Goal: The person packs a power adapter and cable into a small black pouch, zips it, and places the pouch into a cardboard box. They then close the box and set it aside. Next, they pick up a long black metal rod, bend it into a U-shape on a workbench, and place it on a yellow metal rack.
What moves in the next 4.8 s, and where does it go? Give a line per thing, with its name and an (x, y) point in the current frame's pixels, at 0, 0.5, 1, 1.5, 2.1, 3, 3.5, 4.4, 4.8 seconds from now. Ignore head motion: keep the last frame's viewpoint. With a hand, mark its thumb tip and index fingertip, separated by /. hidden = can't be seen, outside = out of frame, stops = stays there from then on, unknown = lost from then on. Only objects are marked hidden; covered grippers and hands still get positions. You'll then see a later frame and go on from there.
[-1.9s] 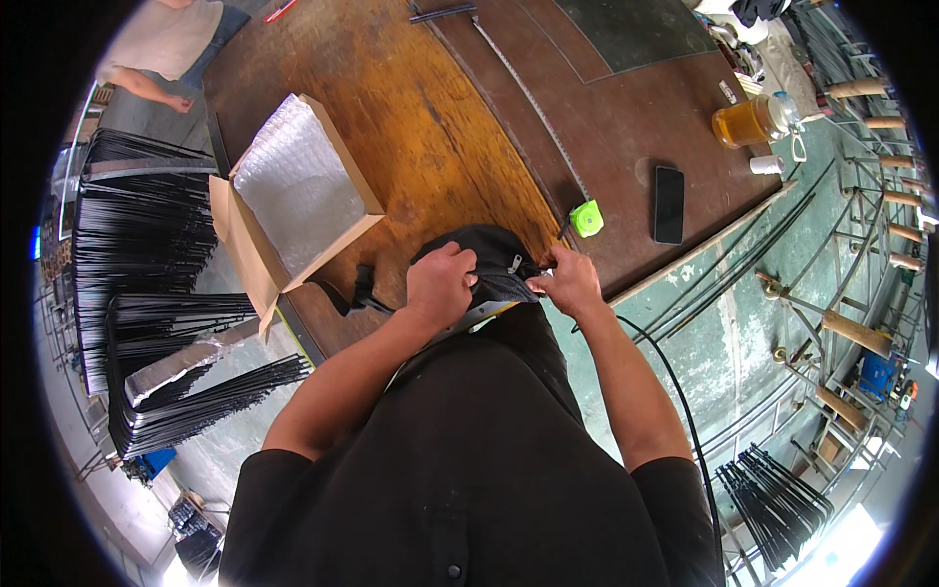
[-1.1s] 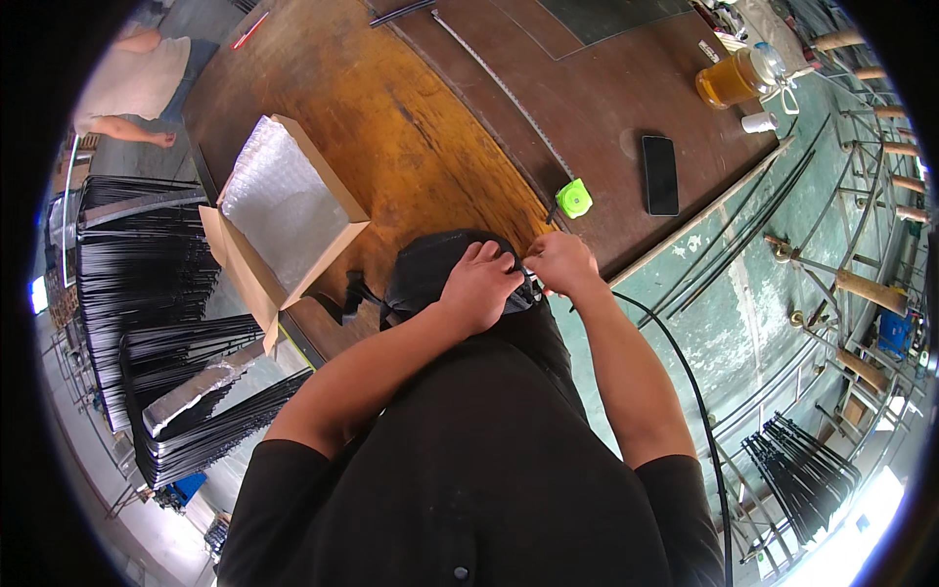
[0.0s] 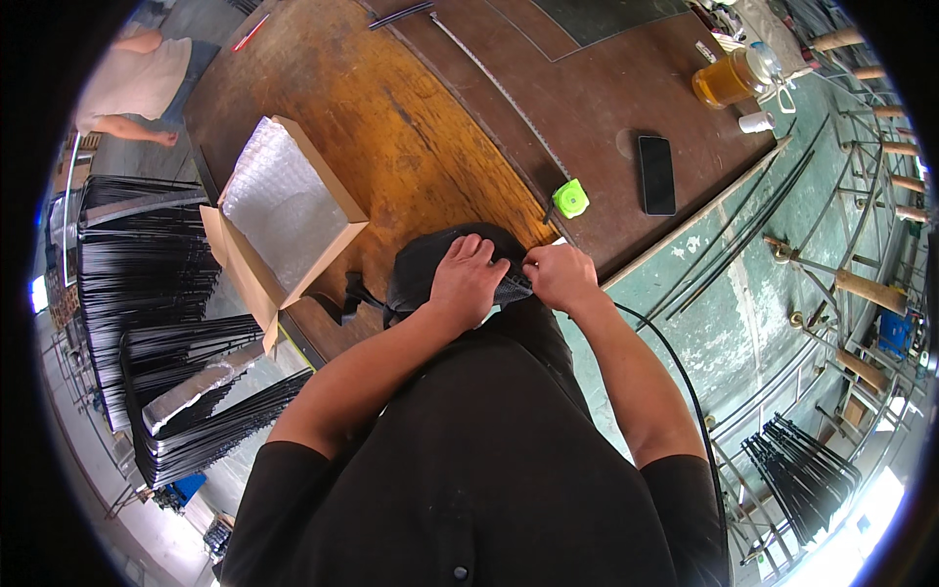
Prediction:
black zippered waist pouch: (456, 266) (454, 265) (456, 265) (469, 262) (456, 265) (464, 263) (447, 269) (464, 261) (414, 301)
left hand: (494, 281)/(504, 264) (504, 277)/(503, 267) (514, 268)/(511, 258) (456, 278)/(445, 257) (432, 301)/(423, 283) (431, 299)/(423, 284) (403, 311)/(393, 300) (395, 279)/(394, 285) (378, 328)/(370, 319)
right hand: (532, 271)/(529, 266) (531, 266)/(535, 267) (534, 267)/(541, 268) (557, 258)/(561, 252) (488, 268)/(499, 257) (536, 256)/(544, 260) (492, 311)/(500, 304) (559, 417)/(560, 407) (474, 283)/(476, 271)

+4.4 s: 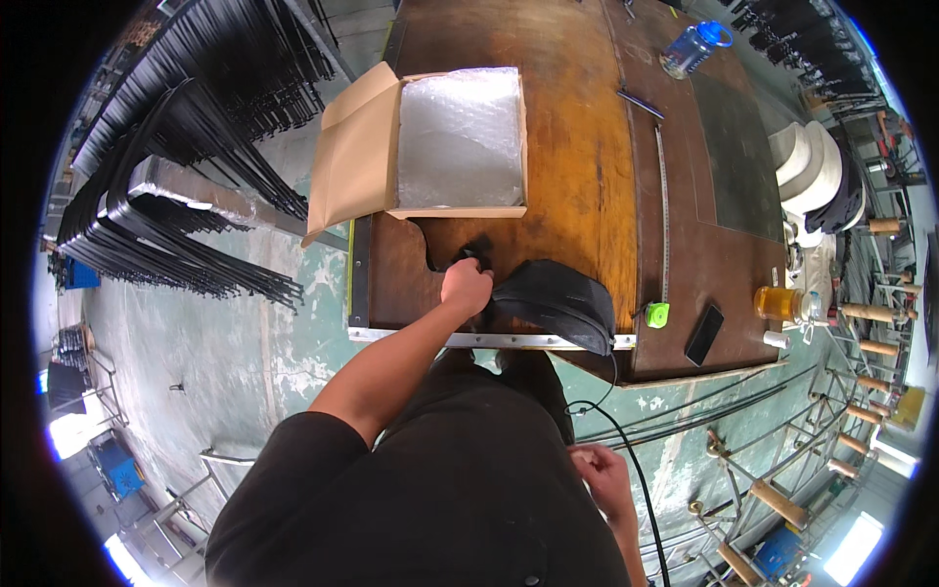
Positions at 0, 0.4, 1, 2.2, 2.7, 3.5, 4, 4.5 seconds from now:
black zippered waist pouch: (555, 302) (563, 306) (558, 310) (750, 364) (720, 514) (692, 553) (693, 551) (691, 559)
left hand: (490, 273)/(479, 276) (510, 304)/(513, 292) (468, 308)/(461, 299) (498, 348)/(497, 341) (369, 455)/(365, 460) (388, 488)/(390, 493) (392, 489)/(394, 493) (396, 470)/(398, 476)
right hand: (572, 461)/(571, 455) (610, 325)/(609, 318) (573, 200)/(578, 198) (820, 363)/(834, 335) (766, 549)/(794, 517) (715, 571)/(742, 546) (718, 570)/(743, 543) (711, 584)/(738, 558)

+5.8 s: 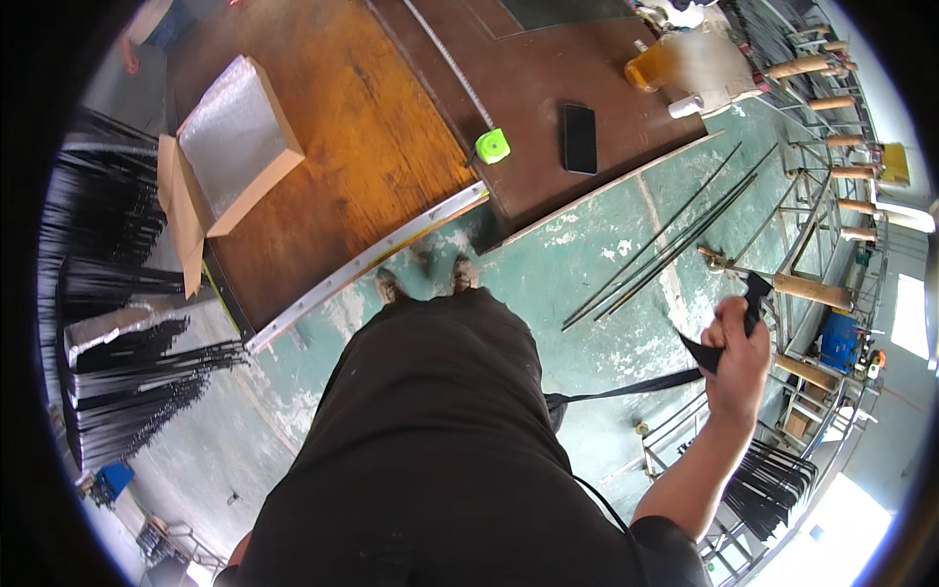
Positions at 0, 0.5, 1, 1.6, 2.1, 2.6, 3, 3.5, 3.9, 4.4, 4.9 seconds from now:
left hand: (313, 484)/(319, 490) (294, 448)/(284, 443) (299, 455)/(307, 436) (333, 414)/(339, 401) (305, 391)/(310, 382) (305, 381)/(311, 370) (308, 373)/(320, 370) (313, 371)/(329, 365) (325, 385)/(324, 384) (314, 414)/(313, 419) (231, 318)/(256, 317)
right hand: (742, 292)/(724, 308) (611, 249)/(605, 261) (347, 358)/(369, 338) (344, 387)/(356, 354) (344, 396)/(355, 348) (339, 400)/(343, 356) (333, 391)/(342, 347) (342, 399)/(328, 343) (333, 404)/(336, 355) (294, 409)/(300, 377) (288, 180)/(287, 159)

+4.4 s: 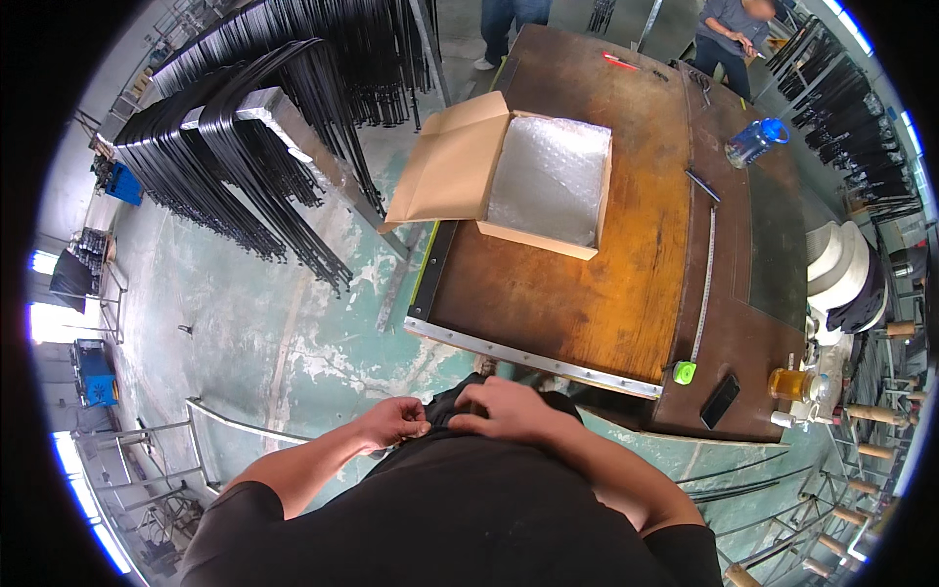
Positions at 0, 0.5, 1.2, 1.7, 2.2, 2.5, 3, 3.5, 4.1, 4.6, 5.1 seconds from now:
cardboard box marked 11484: (541, 182) (543, 181) (559, 182) (562, 172) (565, 163) (561, 155) (564, 155) (564, 155) (564, 155) (559, 153) (557, 137)
left hand: (431, 428)/(421, 428) (418, 287)/(429, 304) (491, 210)/(471, 173) (523, 232)/(515, 189) (505, 190)/(496, 180) (494, 195)/(484, 186) (471, 291)/(467, 290) (470, 318)/(467, 314) (475, 241)/(467, 227) (478, 248)/(478, 229) (490, 251)/(487, 233)
right hand: (452, 426)/(464, 403) (559, 256)/(571, 242) (568, 271)/(582, 275) (576, 269)/(587, 254) (552, 256)/(557, 239) (553, 257)/(560, 237) (576, 343)/(571, 337) (475, 348)/(464, 344) (598, 239)/(601, 242) (563, 133)/(579, 108) (532, 117)/(535, 101)

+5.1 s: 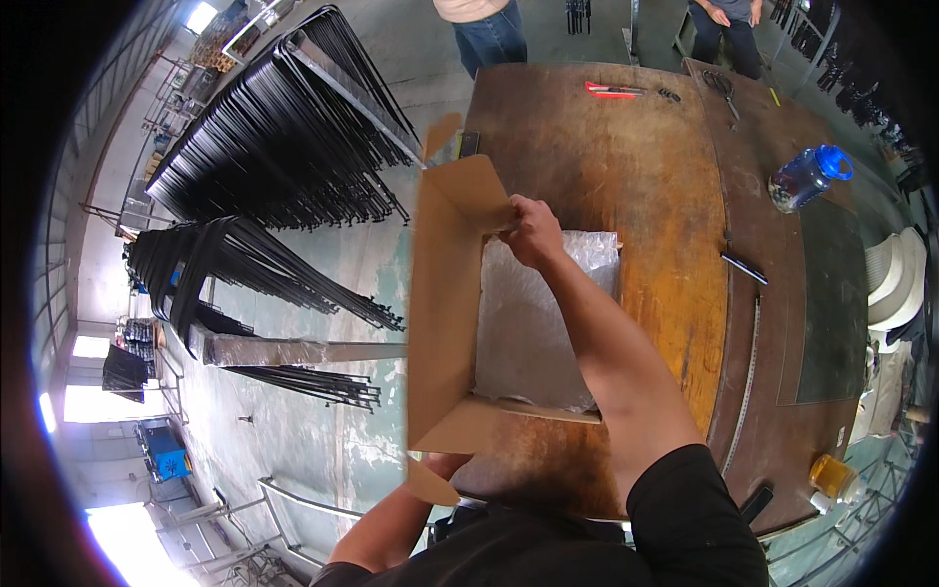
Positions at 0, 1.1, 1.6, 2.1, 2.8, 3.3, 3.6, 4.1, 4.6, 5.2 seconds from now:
cardboard box marked 11484: (521, 320) (572, 331) (575, 335) (561, 334) (578, 412) (529, 519) (518, 522) (514, 557) (513, 567) (514, 572)
left hand: (484, 424)/(477, 403) (473, 407)/(473, 380) (492, 367)/(462, 348) (485, 364)/(480, 348) (523, 410)/(523, 395) (397, 367)/(425, 355) (468, 435)/(461, 395) (444, 480)/(425, 447) (442, 502)/(417, 472) (430, 505)/(410, 482)
right hand: (505, 233)/(504, 208) (667, 268)/(663, 244) (631, 312)/(641, 308) (618, 325)/(615, 317) (578, 489)/(642, 390) (596, 543)/(585, 488) (596, 537)/(585, 504) (587, 548)/(589, 538) (586, 550)/(592, 540) (572, 548)/(589, 546)

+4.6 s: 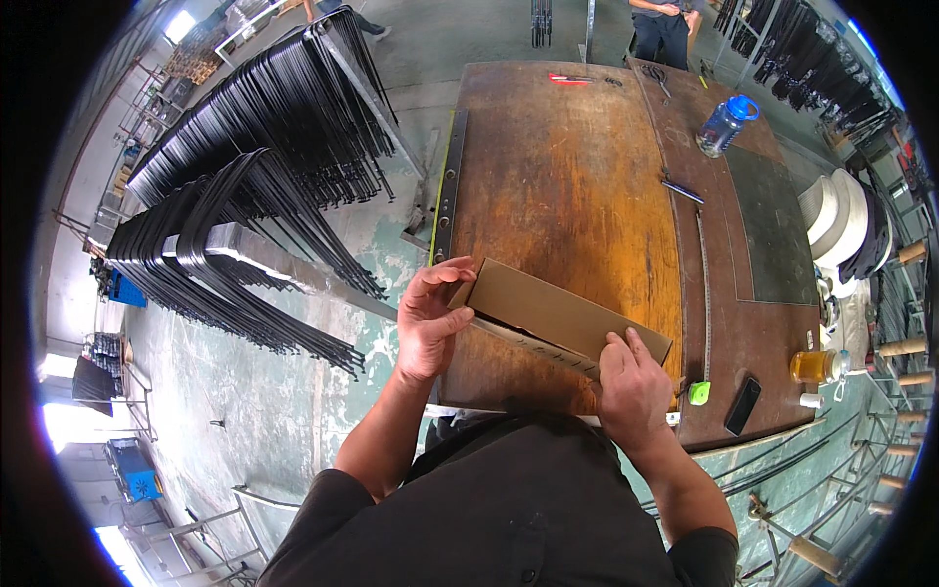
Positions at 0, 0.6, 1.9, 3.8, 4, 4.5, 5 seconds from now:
left hand: (472, 320)/(455, 275) (460, 331)/(448, 285) (480, 322)/(466, 274) (473, 350)/(458, 310) (475, 347)/(457, 314) (473, 344)/(451, 319) (479, 330)/(468, 282)
right hand: (609, 362)/(612, 355) (594, 383)/(610, 364) (594, 383)/(607, 357) (591, 339)/(585, 297) stops

